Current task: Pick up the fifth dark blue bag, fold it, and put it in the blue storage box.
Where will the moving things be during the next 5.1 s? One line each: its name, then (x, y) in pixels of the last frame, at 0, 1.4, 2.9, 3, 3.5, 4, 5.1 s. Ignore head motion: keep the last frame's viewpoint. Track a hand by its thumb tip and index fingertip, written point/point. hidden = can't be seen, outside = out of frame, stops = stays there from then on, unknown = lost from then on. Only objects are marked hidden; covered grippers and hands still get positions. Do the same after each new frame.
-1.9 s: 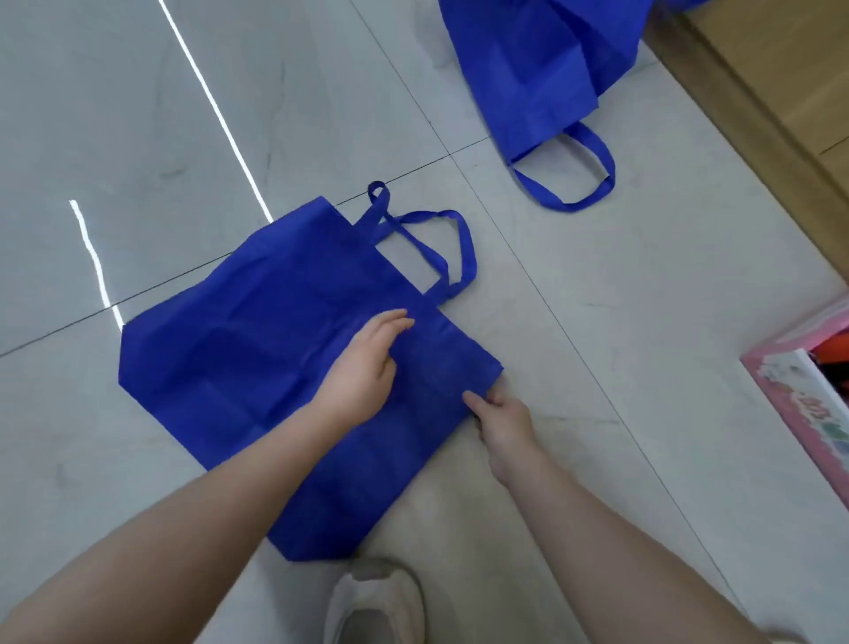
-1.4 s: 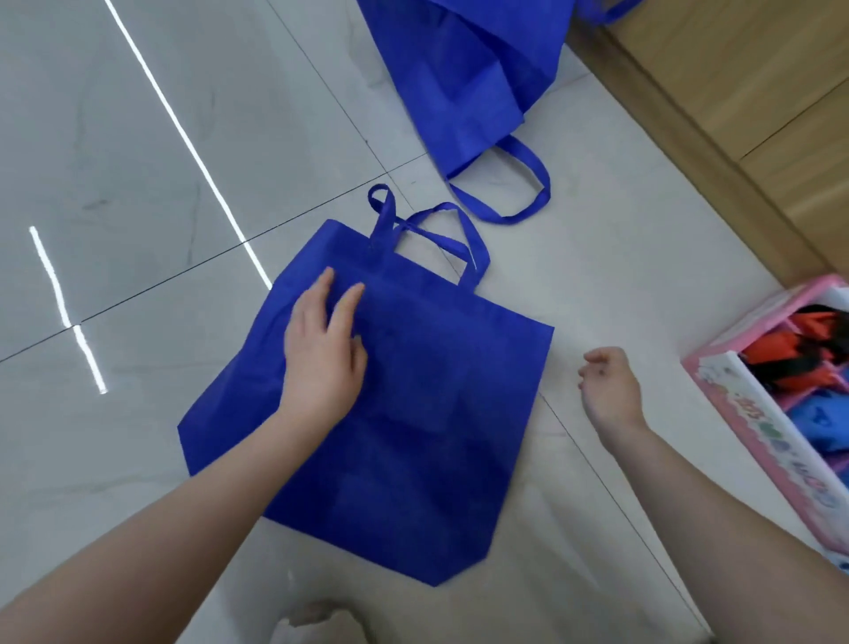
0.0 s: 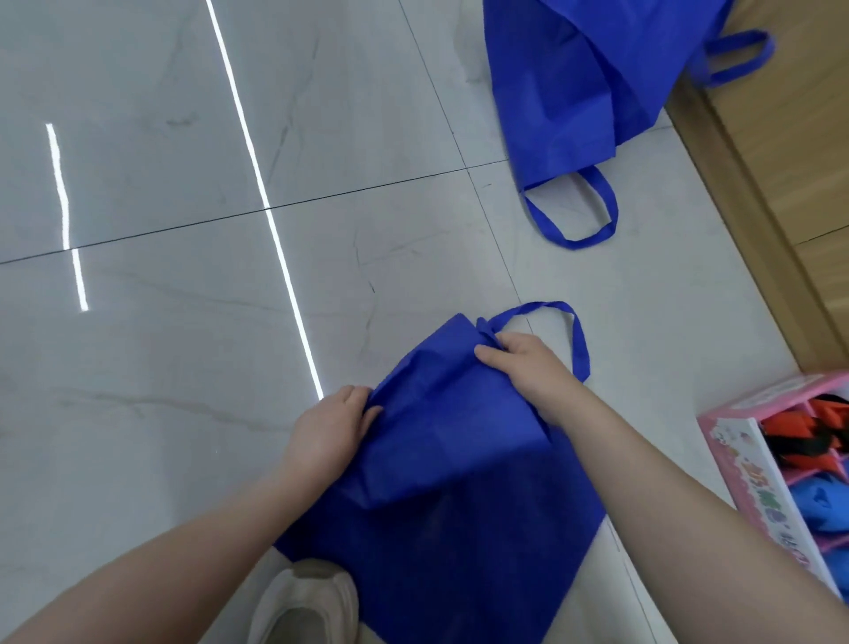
dark blue fabric tote bag: (444, 485) (478, 414) (486, 383) (461, 385) (413, 376) (432, 390) (524, 389)
left hand: (377, 398)/(368, 391) (424, 412)/(412, 323) (451, 428)/(424, 382) (430, 425)/(398, 382) (423, 406)/(395, 369) (439, 389)/(400, 355) (517, 388)/(546, 361)
right hand: (473, 348)/(479, 365) (585, 445)/(617, 442) (582, 353)/(580, 324) (565, 342)/(567, 309) (517, 312)/(511, 312) (541, 394)/(542, 372) (613, 402)/(606, 409)

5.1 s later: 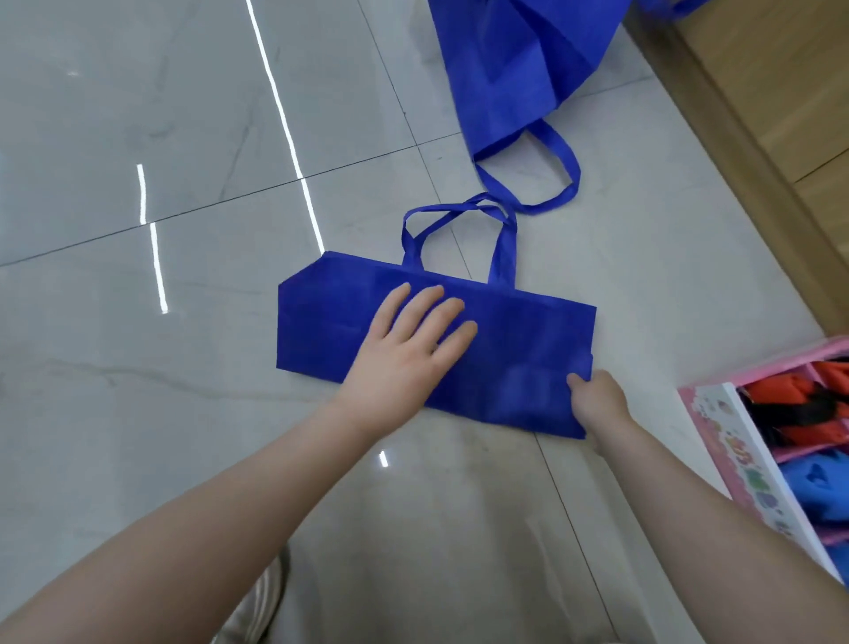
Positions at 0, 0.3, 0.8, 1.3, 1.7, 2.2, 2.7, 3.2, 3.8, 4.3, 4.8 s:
dark blue fabric tote bag: (444, 352) (448, 348) (448, 343) (439, 426) (446, 417) (452, 408) (466, 385) (453, 366) (449, 373) (450, 377) (447, 394)
left hand: (413, 343)/(449, 317) (426, 384)/(415, 327) (420, 406)/(409, 326) (385, 373)/(381, 376) (403, 443)/(408, 410) (462, 429)/(428, 365) (482, 419)/(473, 368) (485, 458)/(459, 438) (450, 444)/(434, 346) (455, 444)/(444, 348) (457, 449)/(410, 349)
right hand: (572, 373)/(570, 382) (585, 375)/(602, 377) (476, 400)/(463, 340) (505, 421)/(527, 435) (502, 412)/(528, 408) (507, 476)/(545, 429) (532, 462)/(529, 456) (505, 452)/(495, 456) (464, 419)/(483, 423) (454, 302)/(460, 275) (474, 317)/(456, 306)

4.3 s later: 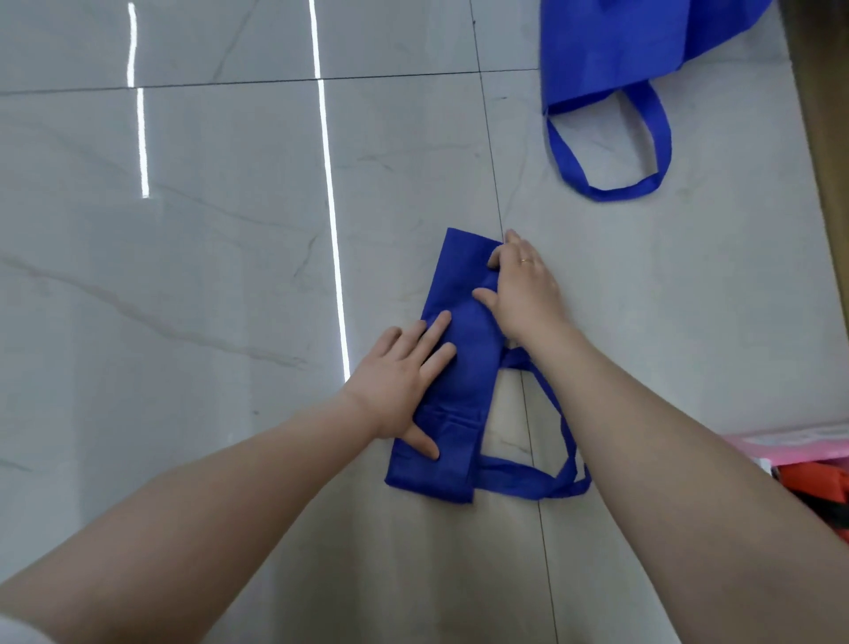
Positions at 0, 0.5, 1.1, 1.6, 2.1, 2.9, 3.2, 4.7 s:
dark blue fabric tote bag: (454, 372) (448, 393) (453, 398) (454, 369) (475, 381) (848, 354) (710, 330) outside
left hand: (444, 451)/(455, 337) (445, 459)/(415, 329) (446, 424)/(456, 345) (483, 334)/(450, 332) (464, 380)/(470, 336) outside (736, 368)/(813, 235) unknown
right hand: (479, 285)/(493, 255) (500, 312)/(482, 294) (437, 528)/(452, 453) (468, 373)/(490, 361) (479, 383)/(530, 338) (735, 402)/(843, 247) (790, 540)/(771, 530) outside

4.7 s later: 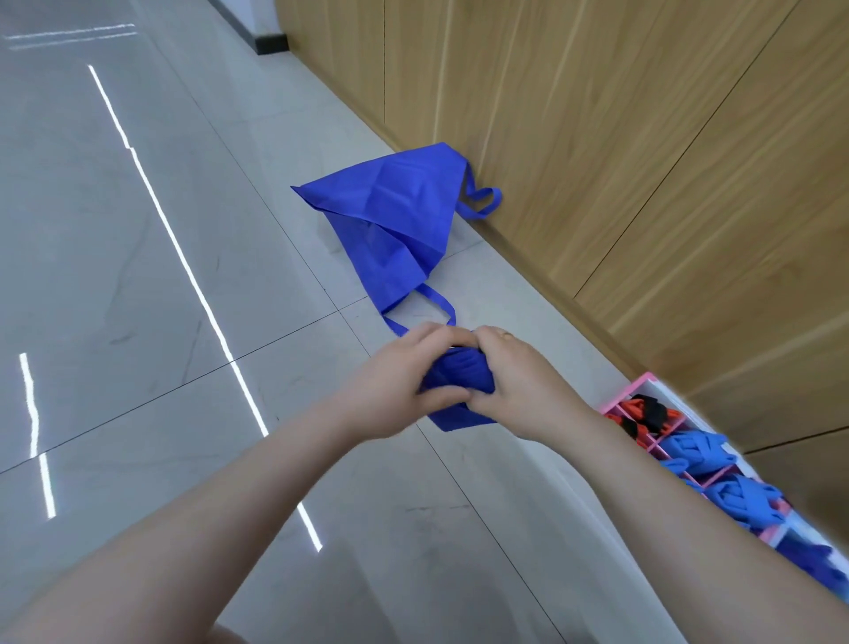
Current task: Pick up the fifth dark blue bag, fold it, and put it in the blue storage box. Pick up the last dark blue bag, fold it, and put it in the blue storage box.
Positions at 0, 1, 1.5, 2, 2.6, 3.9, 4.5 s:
dark blue fabric tote bag: (459, 380) (466, 387) (506, 377) (615, 419) outside outside outside
left hand: (473, 391)/(484, 348) (438, 390)/(449, 356) (484, 378)/(475, 364) (563, 435)/(544, 402) (764, 551)/(739, 503) outside (631, 488)/(637, 482)
right hand: (457, 385)/(464, 360) (482, 404)/(491, 357) (523, 375)/(542, 380) (600, 417)/(609, 412) (807, 537)/(763, 531) outside (725, 491)/(699, 485)

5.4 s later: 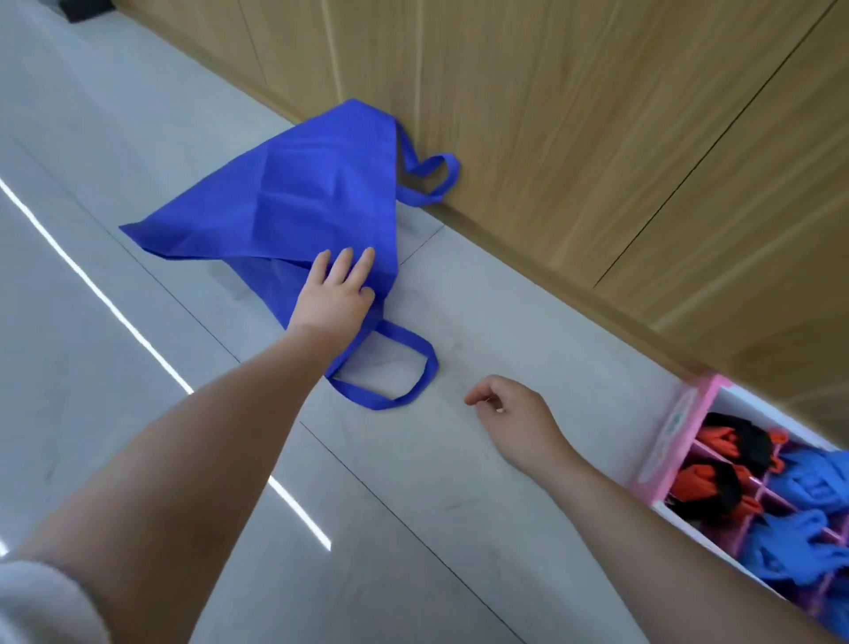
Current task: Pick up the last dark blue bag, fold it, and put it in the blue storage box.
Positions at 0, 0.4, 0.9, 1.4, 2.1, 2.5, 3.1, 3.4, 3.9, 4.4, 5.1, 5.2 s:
dark blue fabric tote bag: (299, 206) (318, 263) (357, 387) (267, 588) (238, 500) (287, 507) (355, 535) (362, 518) (368, 475) (386, 473) (397, 474) (397, 474)
left hand: (356, 299)/(368, 279) (364, 333)/(368, 335) (127, 375)/(124, 381) (5, 607)/(6, 606) (72, 470)/(59, 487) outside/(24, 438) (319, 594)/(319, 515) (315, 624)/(295, 537) (396, 569)/(383, 483) (352, 511)/(375, 477) (371, 527)/(335, 452) (364, 552)/(334, 455)
right hand: (483, 401)/(464, 401) (423, 411)/(459, 367) (152, 437)/(242, 383) (311, 518)/(323, 459) (293, 466)/(296, 475) (367, 454)/(359, 481) (483, 509)/(497, 469) (504, 489)/(501, 455) (539, 490)/(500, 471) (522, 500)/(556, 530) (421, 545)/(410, 469) (436, 536)/(416, 468)

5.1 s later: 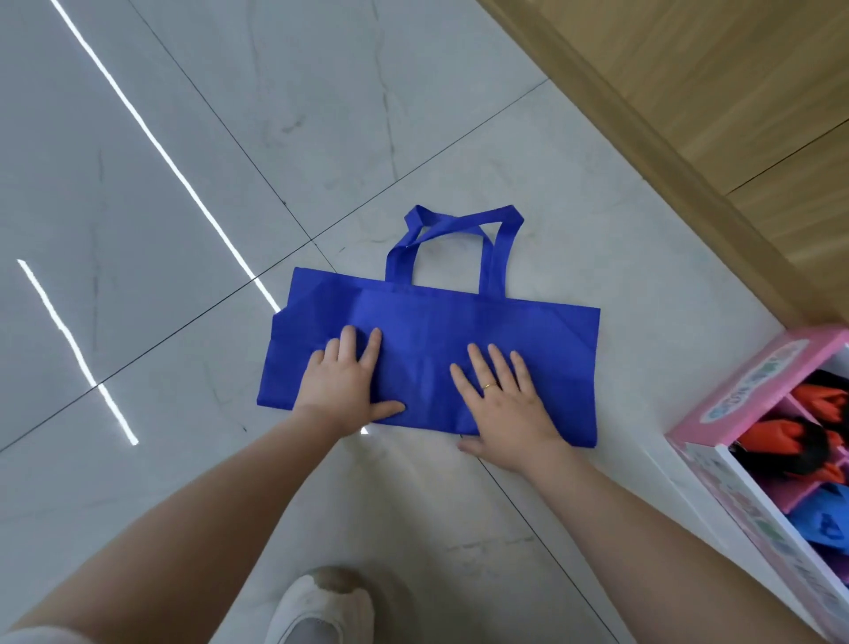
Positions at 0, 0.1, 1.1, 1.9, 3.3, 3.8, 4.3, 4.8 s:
dark blue fabric tote bag: (431, 359) (431, 358) (429, 397) (446, 401) (420, 394) (416, 391) (421, 395) (424, 428)
left hand: (404, 401)/(377, 323) (394, 421)/(375, 325) (334, 379)/(354, 344) (439, 448)/(425, 382) (421, 466)/(411, 421) (425, 463)/(425, 366) (424, 457)/(421, 352) (412, 497)/(403, 363)
right hand: (451, 428)/(453, 356) (467, 423)/(458, 356) (494, 394)/(513, 371) (514, 474)/(520, 451) (438, 482)/(471, 493) (410, 377)/(401, 322) (420, 308)/(420, 251) (452, 419)/(432, 394)

